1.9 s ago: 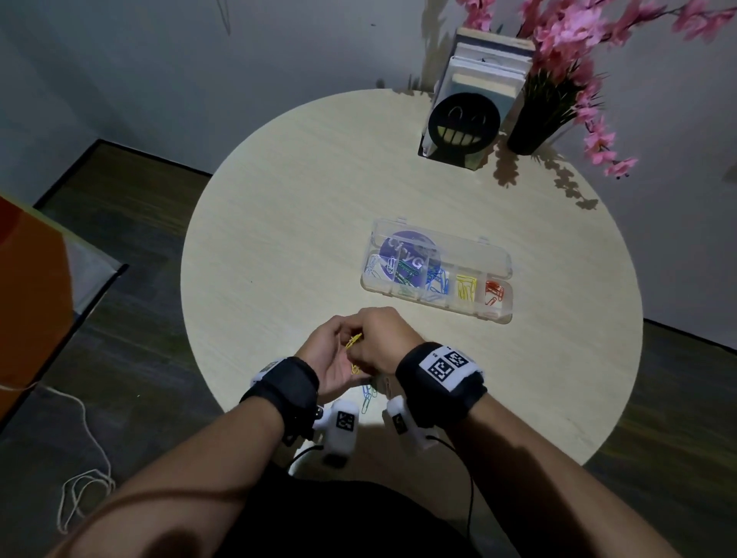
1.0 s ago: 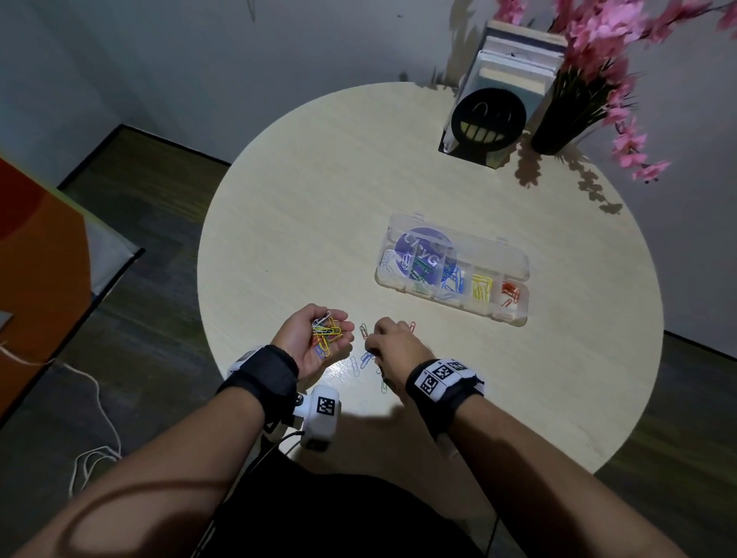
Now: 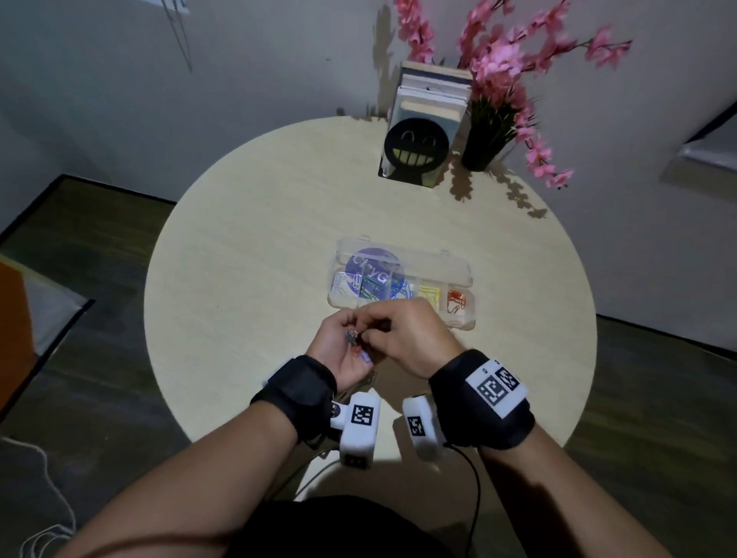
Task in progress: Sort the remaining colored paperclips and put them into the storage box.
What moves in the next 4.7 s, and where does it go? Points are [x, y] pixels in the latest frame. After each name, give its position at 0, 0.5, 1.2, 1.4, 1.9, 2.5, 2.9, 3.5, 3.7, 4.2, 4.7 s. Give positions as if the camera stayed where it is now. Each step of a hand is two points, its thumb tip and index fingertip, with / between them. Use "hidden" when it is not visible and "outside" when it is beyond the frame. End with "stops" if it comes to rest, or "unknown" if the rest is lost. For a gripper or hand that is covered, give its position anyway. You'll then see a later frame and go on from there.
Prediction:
bunch of mixed colored paperclips: [357, 343] [375, 312] [372, 312] [371, 316] [376, 323] [365, 308] [373, 306] [378, 312] [378, 312] [366, 306] [376, 311]
left hand: [369, 320]/[383, 316] [377, 293]/[401, 286] [375, 295]/[398, 286] [371, 297]/[396, 292] [379, 305]/[403, 302] [372, 293]/[396, 287] [378, 285]/[402, 281] [382, 292]/[410, 284] [380, 290]/[406, 284] [371, 287]/[396, 278] [373, 278]/[406, 282]
right hand: [367, 336]/[356, 332] [385, 338]/[387, 325] [419, 296]/[415, 291] [400, 317]/[384, 304] [403, 326]/[401, 329] [444, 297]/[442, 299] [398, 293]/[398, 294] [398, 298]/[398, 302] [404, 300]/[408, 307] [449, 280]/[452, 278] [385, 292]/[377, 286]

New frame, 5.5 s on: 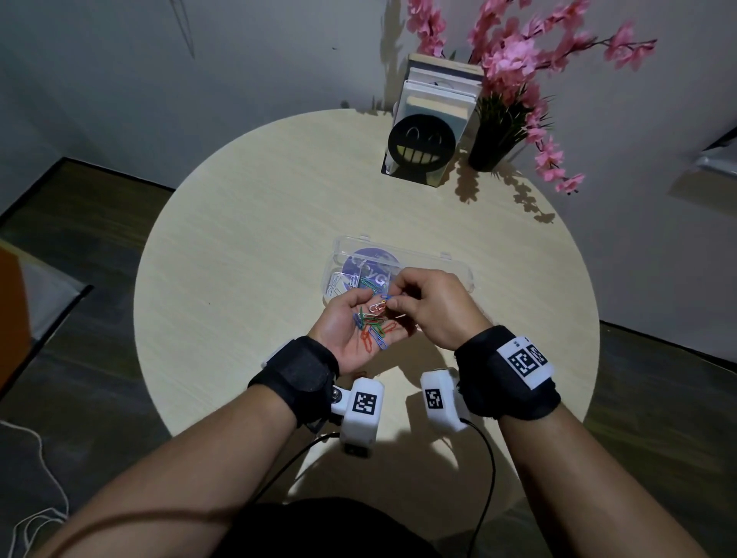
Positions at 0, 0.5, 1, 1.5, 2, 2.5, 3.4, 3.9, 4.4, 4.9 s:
bunch of mixed colored paperclips: [372, 322] [374, 319] [342, 324] [340, 315] [357, 321] [361, 325] [367, 324] [361, 322] [359, 321] [350, 318]
left hand: [379, 292]/[408, 296] [377, 292]/[409, 298] [344, 299]/[377, 299] [341, 291]/[374, 290] [352, 294]/[387, 295] [358, 297]/[392, 302] [365, 301]/[398, 299] [365, 294]/[398, 302] [377, 300]/[403, 300] [345, 293]/[381, 293]
right hand: [388, 301]/[389, 300] [397, 294]/[392, 293] [433, 280]/[430, 276] [425, 283]/[414, 277] [387, 310]/[385, 305] [388, 310]/[390, 315] [381, 329]/[389, 330] [366, 318]/[349, 303] [379, 323]/[352, 305] [391, 296]/[389, 286]

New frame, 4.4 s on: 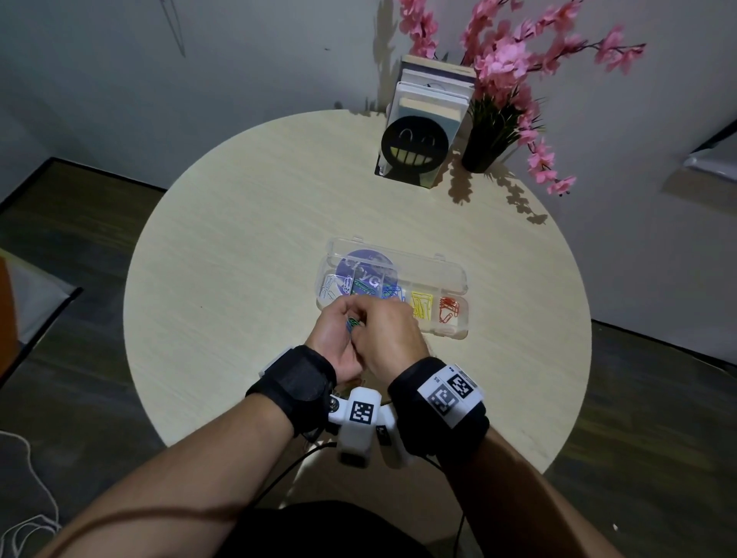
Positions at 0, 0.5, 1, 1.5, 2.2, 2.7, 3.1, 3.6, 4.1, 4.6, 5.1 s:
bunch of mixed colored paperclips: [352, 324] [344, 321] [302, 311] [337, 323] [342, 324] [344, 330] [349, 306] [353, 307] [356, 307] stops
left hand: [371, 303]/[397, 303] [338, 296]/[374, 295] [298, 288]/[336, 286] [336, 295]/[373, 297] [339, 295]/[377, 294] [340, 299]/[380, 300] [342, 295]/[379, 293] [339, 293]/[378, 289] [348, 284]/[389, 280] stops
right hand: [372, 326]/[346, 308] [384, 299]/[383, 289] [377, 285]/[372, 280] [348, 306]/[346, 309] [354, 337]/[353, 338] [366, 331]/[361, 333] [414, 322]/[438, 276] [396, 343]/[409, 304] [392, 291]/[378, 287] [454, 299]/[447, 302] [399, 296]/[398, 293]

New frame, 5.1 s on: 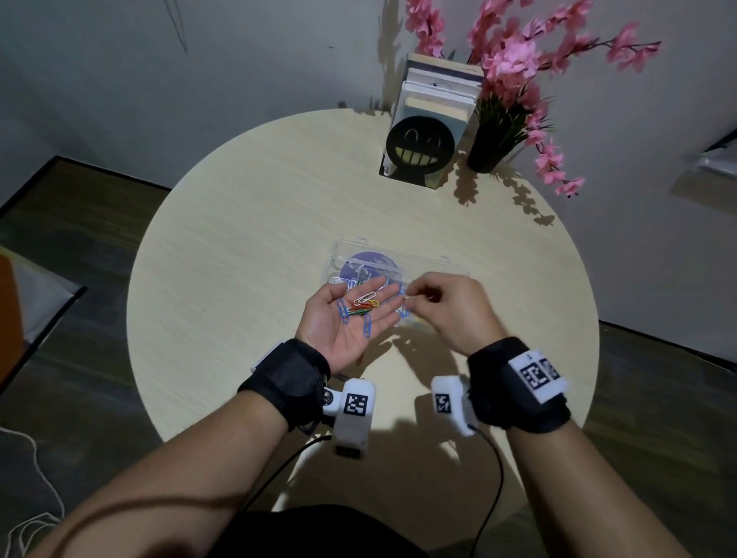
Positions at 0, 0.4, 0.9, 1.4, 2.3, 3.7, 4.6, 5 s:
bunch of mixed colored paperclips: [360, 307] [344, 315] [338, 311] [332, 308] [325, 329] [328, 325] [338, 311] [314, 305]
left hand: [354, 286]/[390, 283] [333, 295]/[373, 292] [312, 282]/[364, 292] [318, 288]/[354, 289] [323, 300]/[364, 303] [327, 296]/[365, 296] [333, 288]/[368, 291] [310, 301]/[340, 284]
right hand: [405, 303]/[404, 300] [360, 335]/[359, 333] [327, 318]/[316, 310] [399, 283]/[402, 286] [334, 327]/[332, 327] [343, 327]/[326, 318] [367, 288]/[370, 295] [371, 281]/[368, 279]

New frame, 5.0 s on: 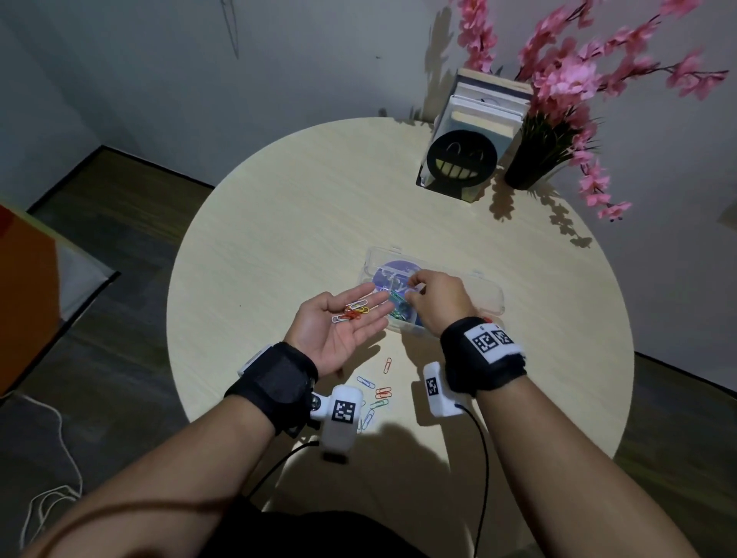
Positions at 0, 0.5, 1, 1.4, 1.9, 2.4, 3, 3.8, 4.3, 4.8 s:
bunch of mixed colored paperclips: [351, 311] [363, 321] [370, 325] [372, 329] [392, 320] [392, 319] [393, 332] [360, 328] [341, 326] hidden
left hand: [349, 307]/[378, 292] [358, 293]/[391, 299] [373, 308]/[386, 307] [376, 311]/[391, 313] [390, 313]/[421, 304] [388, 306]/[418, 303] [382, 295]/[420, 317] [350, 289]/[405, 315] [307, 282]/[352, 303] [353, 289]/[395, 314]
right hand: [407, 292]/[404, 289] [373, 319]/[366, 315] [383, 320]/[375, 314] [383, 325]/[379, 326] [417, 316]/[415, 315] [498, 324]/[491, 327] [407, 325]/[405, 322] [369, 345]/[359, 342] [381, 295]/[375, 287] [377, 338]/[369, 331]

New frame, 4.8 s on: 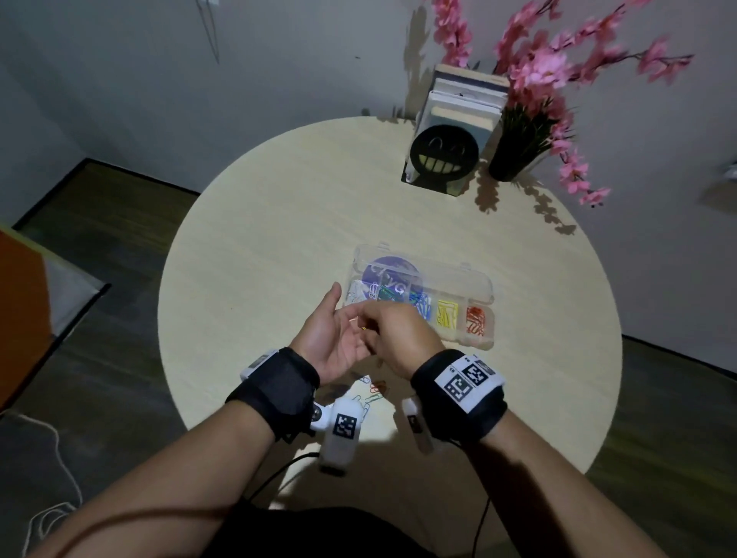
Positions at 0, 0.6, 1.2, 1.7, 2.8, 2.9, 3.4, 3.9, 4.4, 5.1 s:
small pile of mostly blue and green paperclips: [372, 391] [372, 391] [372, 391] [345, 416] [327, 405] [329, 402] [335, 396] [279, 397] [266, 402] [311, 410]
left hand: [341, 285]/[384, 308] [335, 329]/[340, 328] [296, 408]/[307, 385] [321, 459]/[331, 375] [326, 390]/[332, 352] [327, 389]/[336, 355] [336, 349]/[362, 360] [298, 347]/[317, 357] [288, 353]/[309, 363] [330, 355]/[351, 369]
right hand: [367, 332]/[359, 326] [427, 328]/[423, 330] [392, 430]/[390, 386] [380, 428]/[372, 379] [343, 395]/[331, 385] [344, 393]/[335, 386] [337, 381]/[332, 372] [340, 423]/[353, 380] [342, 388]/[328, 387] [340, 375]/[336, 371]

